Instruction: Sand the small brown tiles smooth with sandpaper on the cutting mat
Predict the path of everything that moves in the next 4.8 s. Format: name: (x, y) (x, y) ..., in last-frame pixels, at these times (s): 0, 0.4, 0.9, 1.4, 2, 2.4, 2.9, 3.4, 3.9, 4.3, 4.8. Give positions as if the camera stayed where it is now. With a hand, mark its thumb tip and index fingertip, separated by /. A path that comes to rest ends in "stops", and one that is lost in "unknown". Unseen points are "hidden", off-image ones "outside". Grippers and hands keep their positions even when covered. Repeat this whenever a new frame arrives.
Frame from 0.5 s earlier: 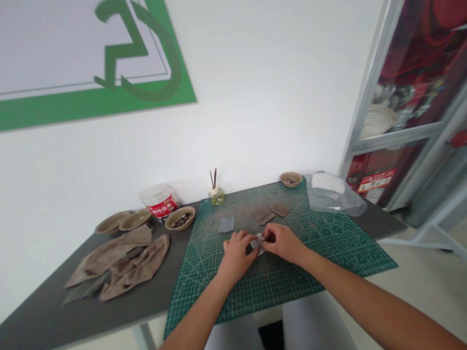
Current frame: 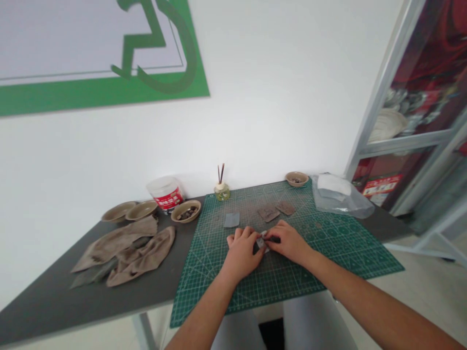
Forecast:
small brown tile: (266, 239) (264, 235) (268, 236) (264, 242) (265, 243) (266, 235) (262, 237) (267, 241) (267, 238) (265, 234) (257, 234)

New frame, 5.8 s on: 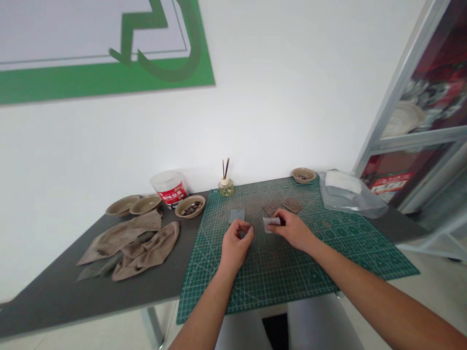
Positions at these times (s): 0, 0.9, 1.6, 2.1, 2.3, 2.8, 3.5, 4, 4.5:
gray sandpaper square: (271, 224) (269, 227) (266, 230) (267, 228) (268, 229) (267, 232) (266, 233) (267, 228) (262, 230)
small brown tile: (246, 229) (257, 231) (257, 234) (259, 231) (259, 232) (257, 236) (256, 236) (257, 230) (253, 231)
left hand: (252, 229)/(251, 231) (261, 235)/(258, 235) (261, 239)/(259, 233) (263, 239)/(255, 226) (263, 240)/(255, 227) (263, 240)/(254, 226) (263, 240)/(254, 227) (260, 237)/(252, 224) (257, 238)/(251, 226)
right hand: (269, 230)/(273, 226) (268, 236)/(267, 234) (264, 236)/(261, 235) (266, 235)/(262, 234) (266, 235)/(262, 233) (266, 237)/(261, 236) (266, 238)/(261, 236) (268, 232)/(262, 228) (266, 239)/(256, 229)

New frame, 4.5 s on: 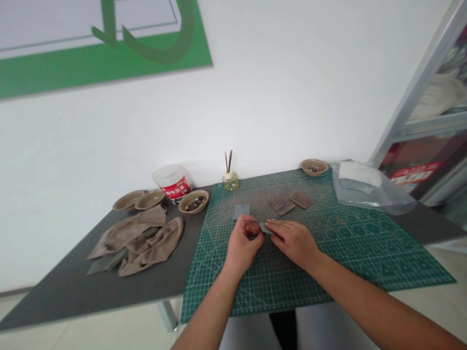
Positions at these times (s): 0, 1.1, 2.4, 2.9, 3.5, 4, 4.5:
gray sandpaper square: (268, 227) (267, 229) (265, 230) (269, 227) (274, 224) (257, 217) (239, 215)
small brown tile: (258, 229) (261, 230) (260, 230) (262, 227) (258, 227) (252, 231) (232, 230)
left hand: (263, 237)/(256, 224) (265, 233)/(263, 234) (266, 232)/(260, 234) (266, 231)/(259, 234) (262, 231)/(256, 234) (255, 240)/(255, 231) (238, 237)/(235, 232)
right hand: (273, 238)/(262, 227) (273, 234)/(262, 227) (273, 235)/(262, 223) (273, 235)/(262, 224) (278, 230)/(271, 221) (262, 218)/(257, 216) (243, 214)/(236, 209)

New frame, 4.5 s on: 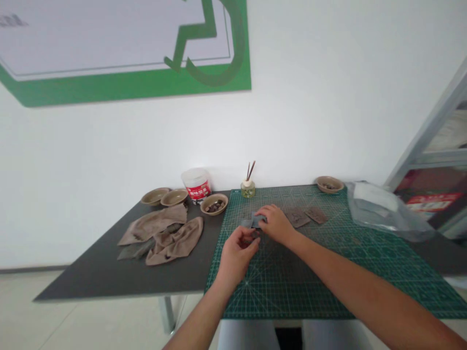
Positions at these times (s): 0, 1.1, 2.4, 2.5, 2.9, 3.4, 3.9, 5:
gray sandpaper square: (258, 221) (245, 222) stops
small brown tile: (256, 233) (279, 230) (263, 219) (265, 220) (267, 224) (264, 221) (269, 227) (264, 224)
bunch of reed sticks: (250, 172) (249, 171) (290, 194) (291, 201) (290, 209) (291, 207) (263, 168) (247, 173)
left hand: (262, 240)/(258, 236) (281, 235)/(280, 230) (266, 222)/(260, 219) (268, 224)/(262, 220) (271, 228)/(265, 223) (268, 226)/(262, 221) (269, 232)/(267, 226) (265, 228)/(262, 223)
right hand: (262, 220)/(256, 215) (247, 174)/(248, 175) (298, 186)/(295, 190) (301, 194)/(297, 197) (300, 202)/(296, 205) (301, 197)/(297, 200) (264, 164)/(263, 167) (245, 181)/(249, 173)

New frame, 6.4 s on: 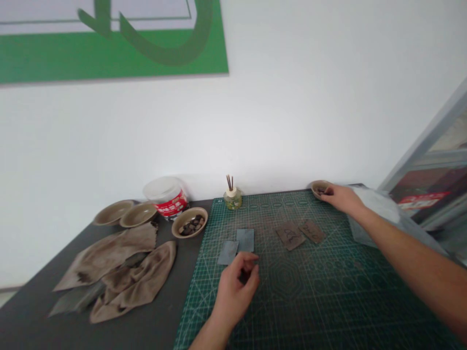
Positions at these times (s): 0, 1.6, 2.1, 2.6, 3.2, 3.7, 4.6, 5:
small brown tile: hidden hidden hidden hidden hidden (201, 209) (277, 249) (288, 247)
brown-stained sandpaper square: (313, 231) (313, 231) (313, 231) (313, 231) (313, 231) (313, 231) (307, 228) (313, 220)
left hand: (255, 268)/(258, 262) (205, 223)/(206, 217) unknown
right hand: (321, 196)/(324, 195) (330, 211)/(326, 209) (327, 236)/(321, 233) (330, 258)/(323, 253) (333, 272)/(326, 266) (342, 260)/(335, 255) (305, 239)/(301, 221) (315, 227)/(315, 227)

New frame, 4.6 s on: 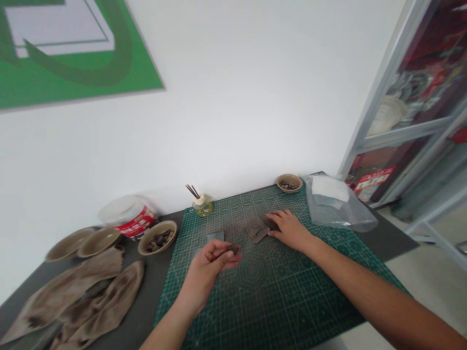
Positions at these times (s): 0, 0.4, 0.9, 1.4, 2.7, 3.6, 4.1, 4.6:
small brown tile: (235, 249) (245, 244) (239, 229) (239, 230) (240, 231) (237, 224) (235, 236) (237, 230)
brown-stained sandpaper square: (272, 223) (275, 214) (255, 218) (253, 222) (255, 221) (255, 223) (254, 217) (257, 225)
left hand: (234, 254)/(231, 250) (246, 249)/(241, 243) (239, 233)/(238, 224) (237, 237)/(235, 231) (242, 236)/(240, 231) (239, 230)/(235, 229) (237, 239)/(234, 236) (238, 233)/(235, 233)
right hand: (270, 233)/(266, 217) (275, 220)/(277, 220) (251, 223)/(253, 223) (249, 225)/(248, 224) (251, 226)/(249, 224) (255, 216)/(245, 217) (247, 220)/(246, 221) (249, 228)/(249, 225)

